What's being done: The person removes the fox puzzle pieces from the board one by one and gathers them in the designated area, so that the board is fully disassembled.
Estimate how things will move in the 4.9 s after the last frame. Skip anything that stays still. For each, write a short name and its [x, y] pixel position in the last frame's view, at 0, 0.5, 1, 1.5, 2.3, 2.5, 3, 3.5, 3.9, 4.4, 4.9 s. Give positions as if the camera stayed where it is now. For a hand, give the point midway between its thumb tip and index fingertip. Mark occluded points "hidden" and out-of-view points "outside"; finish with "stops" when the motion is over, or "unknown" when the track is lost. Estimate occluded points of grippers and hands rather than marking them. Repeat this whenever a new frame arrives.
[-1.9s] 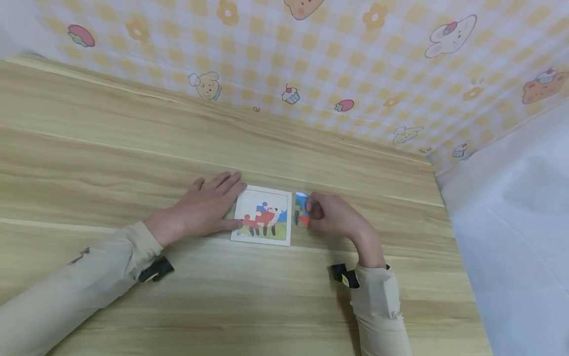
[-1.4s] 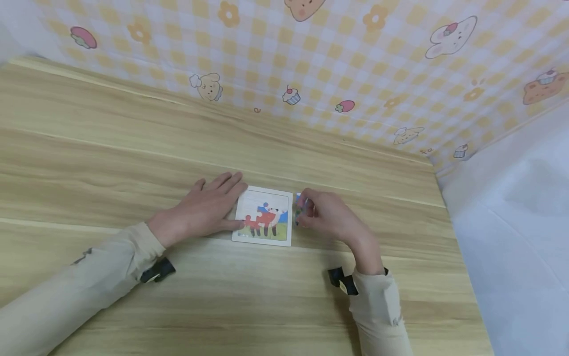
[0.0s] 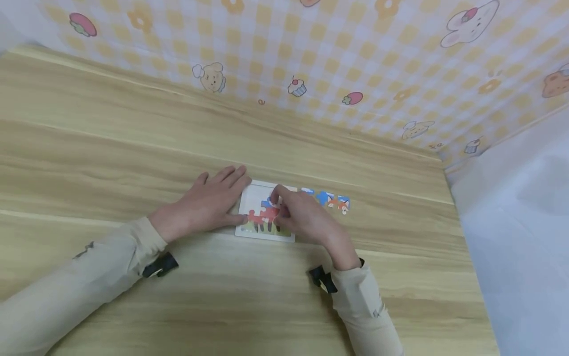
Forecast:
puzzle piece with red fox back and blue sky: [269, 211] [268, 211] [268, 210] [268, 210] [270, 208] [275, 205] [291, 202] [324, 203] [327, 211] [327, 217] [326, 219]
right hand: [270, 213] [269, 212] [267, 212] [269, 212] [271, 211] [275, 209] [296, 204] [327, 205] [333, 211] [333, 215] [329, 220]

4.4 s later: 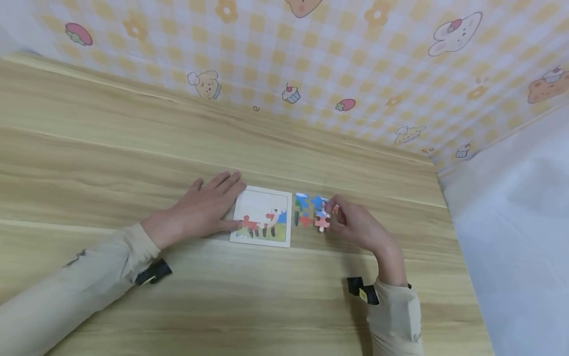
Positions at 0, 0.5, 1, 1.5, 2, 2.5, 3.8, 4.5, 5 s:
right hand: [328, 220] [323, 224] [323, 226] [322, 227] [322, 227] [324, 216] [281, 219] stops

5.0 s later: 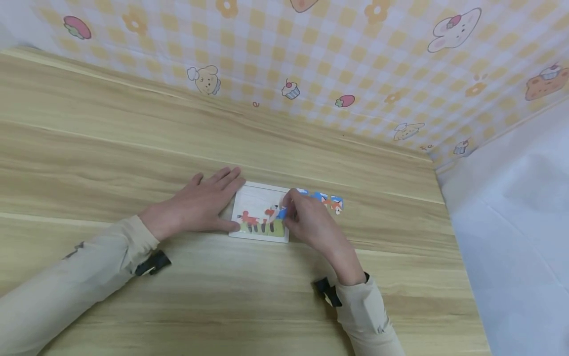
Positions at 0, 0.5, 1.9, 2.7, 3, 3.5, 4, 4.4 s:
puzzle piece with white fox chest: [276, 213] [276, 212] [314, 206] [342, 212] [341, 216] [338, 220] stops
right hand: [282, 215] [282, 215] [319, 210] [348, 218] [346, 220] [344, 224] stops

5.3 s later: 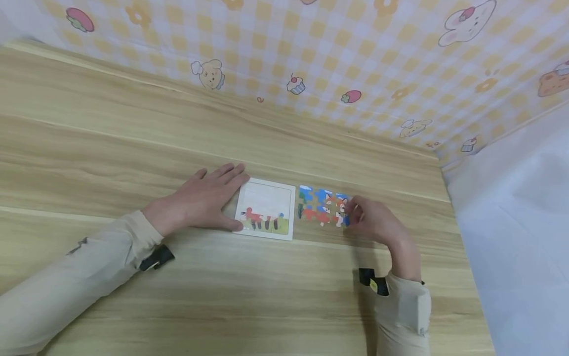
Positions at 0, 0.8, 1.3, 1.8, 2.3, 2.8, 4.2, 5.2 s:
right hand: [349, 221] [307, 217] [256, 219] [252, 225] stops

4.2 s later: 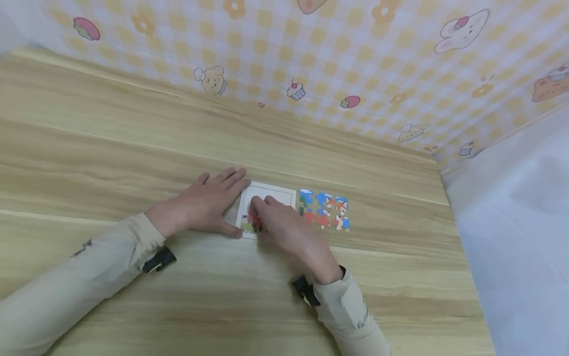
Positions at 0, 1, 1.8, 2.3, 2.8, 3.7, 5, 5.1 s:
corner puzzle piece with grass and red tab: [249, 224] [249, 223] [248, 223] [249, 223] [255, 219] [311, 231] [304, 235] [304, 234]
right hand: [252, 227] [251, 230] [251, 224] [251, 228] [258, 223] [312, 238] [304, 242] [303, 241]

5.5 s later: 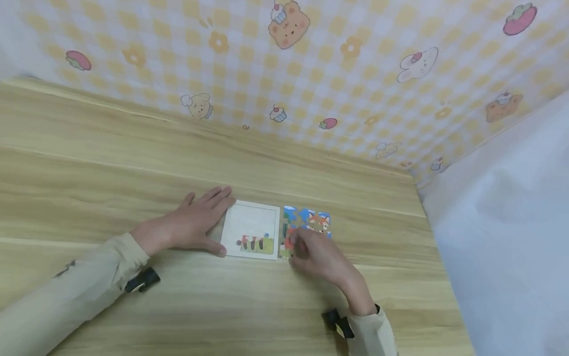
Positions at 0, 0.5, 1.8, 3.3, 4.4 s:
right hand: [288, 256] [285, 255] [258, 246] [254, 246] [259, 243]

